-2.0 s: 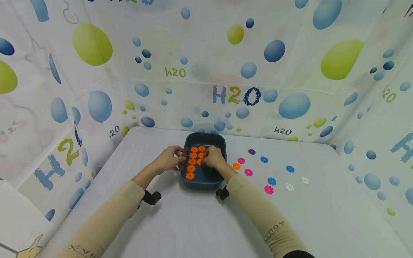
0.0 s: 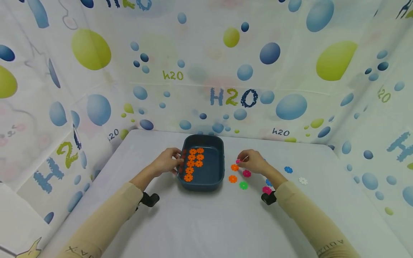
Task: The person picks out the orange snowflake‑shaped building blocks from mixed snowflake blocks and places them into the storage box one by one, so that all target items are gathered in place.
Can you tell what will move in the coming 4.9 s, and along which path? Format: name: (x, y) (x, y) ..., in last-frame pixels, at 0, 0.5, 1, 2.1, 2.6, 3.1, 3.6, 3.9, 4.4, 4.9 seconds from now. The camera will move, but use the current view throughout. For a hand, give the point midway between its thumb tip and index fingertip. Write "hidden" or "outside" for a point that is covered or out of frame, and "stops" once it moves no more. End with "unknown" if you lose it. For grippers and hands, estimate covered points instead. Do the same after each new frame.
orange snowflake block: (235, 168) (234, 167) (235, 167) (234, 163) (213, 163) (200, 165) (198, 169) stops
right hand: (232, 162) (230, 165) (231, 166) (232, 161) (210, 162) (197, 164) (194, 167) (196, 169) stops

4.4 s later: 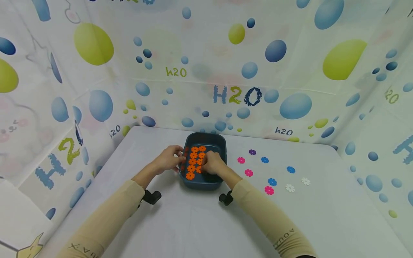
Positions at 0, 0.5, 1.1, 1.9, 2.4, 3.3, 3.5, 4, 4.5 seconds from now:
orange snowflake block: (235, 178) (235, 178) (235, 178) (235, 178) (235, 178) (238, 176) (239, 170) (221, 166) (204, 172)
right hand: (197, 168) (197, 168) (203, 161) (231, 171) (231, 179) (233, 173) (233, 169) (216, 164) (199, 169)

